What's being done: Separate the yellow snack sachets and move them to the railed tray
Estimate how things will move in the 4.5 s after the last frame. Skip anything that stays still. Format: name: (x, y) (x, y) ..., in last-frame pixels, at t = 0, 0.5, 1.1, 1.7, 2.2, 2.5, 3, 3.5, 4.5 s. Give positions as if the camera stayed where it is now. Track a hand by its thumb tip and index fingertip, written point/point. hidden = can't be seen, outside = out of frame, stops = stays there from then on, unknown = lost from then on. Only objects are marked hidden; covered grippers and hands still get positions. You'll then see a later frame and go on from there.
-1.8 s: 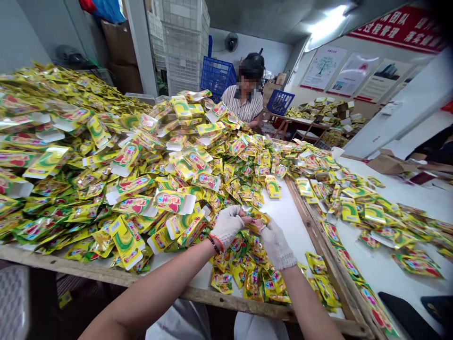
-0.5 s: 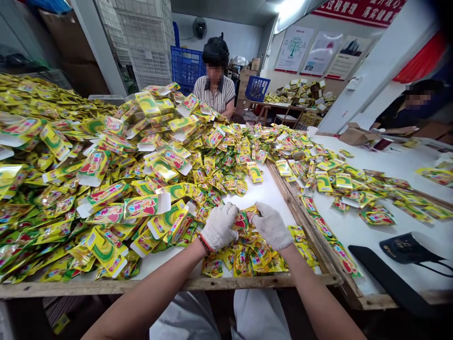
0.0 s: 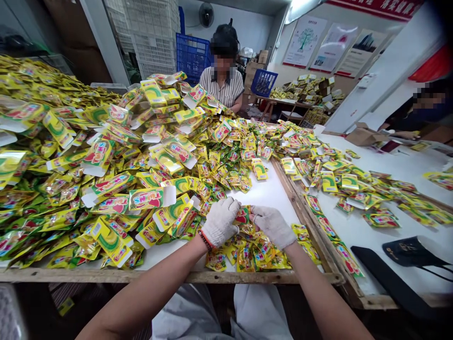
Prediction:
yellow and red snack box: (244, 215) (242, 209) (359, 173) hidden hidden hidden hidden hidden hidden
yellow sachet bunch: hidden hidden hidden (261, 210) (251, 211) (243, 217) (243, 216) (258, 217) (253, 218)
yellow and red snack box: hidden hidden hidden hidden hidden hidden (222, 214) (236, 214) (240, 222)
left hand: (235, 225)/(239, 205) (246, 216)/(239, 201) (231, 210)/(228, 212) (237, 207)/(238, 208) (252, 212)/(241, 209) (230, 218)/(224, 215) (225, 220)/(222, 215) (229, 224)/(234, 208) (229, 231)/(240, 211)
right hand: (251, 215)/(251, 219) (248, 216)/(246, 222) (301, 188)/(288, 186) (261, 211)/(264, 210) (254, 211)/(255, 207) (244, 215)/(242, 210) (242, 214)/(241, 208) (257, 215)/(255, 211) (251, 216)/(254, 219)

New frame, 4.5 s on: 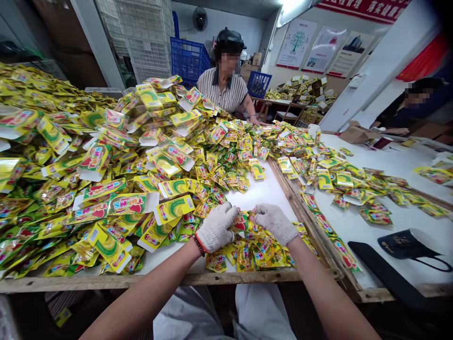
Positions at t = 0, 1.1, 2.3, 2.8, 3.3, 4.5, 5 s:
yellow sachet bunch: hidden hidden (253, 221) (253, 209) (240, 209) (267, 208) (262, 214)
green and yellow sachet: hidden hidden (232, 225) (229, 206) hidden hidden hidden
yellow and red snack box: (175, 209) (175, 209) (175, 209) (175, 209) (175, 209) (238, 209) (239, 215)
left hand: (228, 231)/(239, 211) (228, 228)/(236, 208) (235, 224)/(232, 220) (231, 204)/(222, 205) (237, 209)/(230, 212) (240, 223)/(233, 201) (241, 226)/(233, 208)
right hand: (249, 216)/(253, 219) (246, 217)/(242, 218) (254, 220)/(261, 219) (252, 208)/(251, 207) (239, 209)/(235, 207) (266, 205)/(264, 203) (259, 210)/(258, 210)

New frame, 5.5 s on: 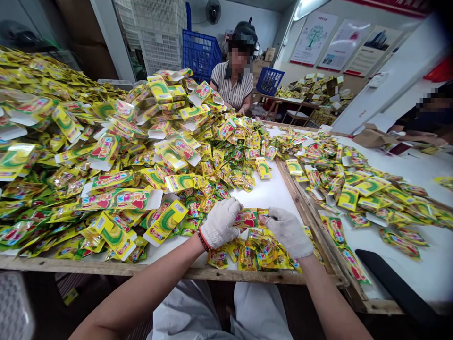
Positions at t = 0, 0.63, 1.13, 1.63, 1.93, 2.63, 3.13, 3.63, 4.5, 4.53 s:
yellow and red snack box: (246, 219) (249, 224) (248, 217) (269, 191) hidden hidden hidden hidden hidden hidden
yellow and red snack box: (182, 182) (182, 182) (182, 182) (182, 182) (182, 182) (182, 182) (182, 182) (182, 182) (224, 191) (229, 195)
right hand: (262, 215)/(267, 223) (255, 222)/(258, 233) (251, 221)/(253, 228) (280, 194)/(279, 197) (270, 218)/(267, 211) (254, 210)/(256, 211) (250, 208)/(252, 206) (251, 212)/(253, 212) (249, 209)/(240, 204) (249, 209)/(240, 203)

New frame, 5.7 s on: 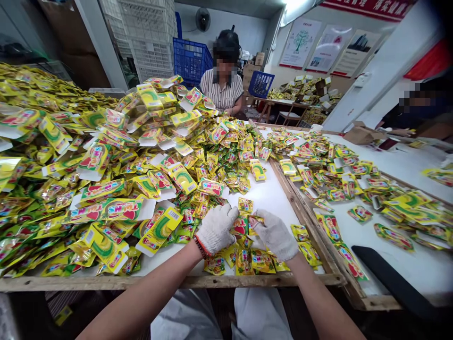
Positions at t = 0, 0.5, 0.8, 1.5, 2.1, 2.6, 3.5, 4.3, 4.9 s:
yellow and red snack box: (240, 226) (242, 225) (242, 229) (244, 207) hidden hidden hidden hidden hidden
yellow sachet bunch: (245, 205) (245, 205) (245, 205) (245, 205) (245, 206) (254, 205) (243, 211) (252, 212) (248, 213)
yellow and red snack box: (212, 187) (212, 187) (212, 187) (212, 187) (212, 187) (212, 187) (212, 187) (235, 210) (237, 218)
left hand: (236, 237)/(236, 214) (234, 234)/(236, 212) (233, 235)/(237, 215) (244, 210)/(236, 200) (221, 212)/(224, 207) (224, 214)/(223, 208) (240, 209)/(237, 211) (229, 220)/(230, 204) (231, 225)/(234, 210)
right hand: (249, 218)/(247, 215) (252, 221)/(255, 229) (245, 229)/(248, 235) (257, 206)/(261, 210) (248, 206)/(251, 202) (258, 206)/(258, 207) (242, 211)/(241, 206) (251, 208)/(251, 210) (248, 211)/(245, 210)

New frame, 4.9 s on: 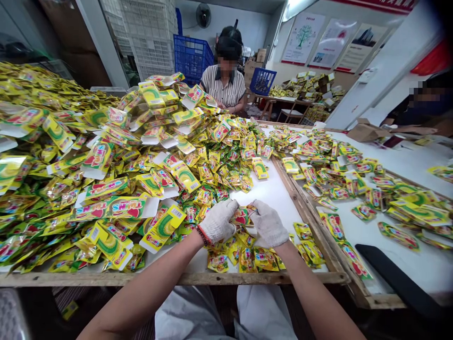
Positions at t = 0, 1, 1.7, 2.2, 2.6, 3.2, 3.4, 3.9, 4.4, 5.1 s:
yellow and red snack box: (241, 216) (245, 215) (291, 178) hidden hidden hidden hidden hidden hidden hidden
yellow sachet bunch: (246, 218) (246, 218) (246, 218) (246, 219) (251, 210) (245, 211) (246, 211) (248, 213) (255, 211) (252, 221)
yellow and red snack box: (185, 177) (185, 177) (185, 177) (185, 177) (185, 177) (185, 177) (185, 177) (184, 174) (234, 203) (236, 220)
left hand: (235, 223)/(238, 209) (234, 224)/(242, 208) (229, 191)/(225, 191) (225, 190)/(227, 187) (228, 197)/(230, 191) (244, 209)/(234, 208) (243, 211)/(235, 210) (196, 185)/(201, 175) (239, 205)/(231, 177) (232, 227)/(234, 209)
right hand: (252, 209)/(249, 208) (250, 221)/(245, 217) (293, 191)/(291, 194) (247, 223)/(248, 217) (250, 214)/(253, 211) (244, 215)/(247, 214) (245, 212)/(247, 202) (247, 211)/(247, 208) (255, 208)/(252, 205) (248, 214)/(246, 215)

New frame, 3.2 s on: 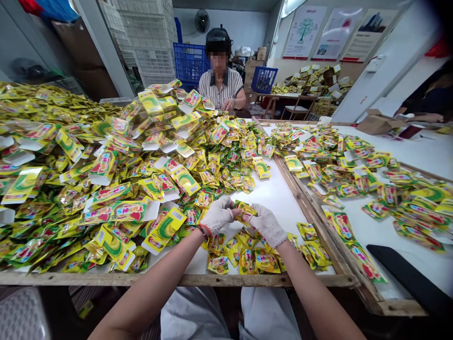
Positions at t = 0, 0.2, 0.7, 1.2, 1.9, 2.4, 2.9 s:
yellow sachet bunch: (244, 212) (245, 212) (247, 214) (255, 212) (252, 222) (249, 216) hidden
yellow and red snack box: (185, 179) (185, 179) (184, 178) (232, 205) (236, 222) (238, 219) (242, 219)
left hand: (243, 210)/(233, 209) (242, 212)/(235, 211) (195, 188)/(200, 178) (236, 206)/(228, 179) (232, 229)/(234, 211) (234, 227)/(234, 209) (239, 229)/(238, 207)
right hand: (244, 216)/(247, 215) (245, 213)/(247, 203) (246, 213)/(247, 210) (253, 209)/(251, 206) (248, 216)/(247, 217) (247, 215)/(246, 215) (240, 221)/(243, 228)

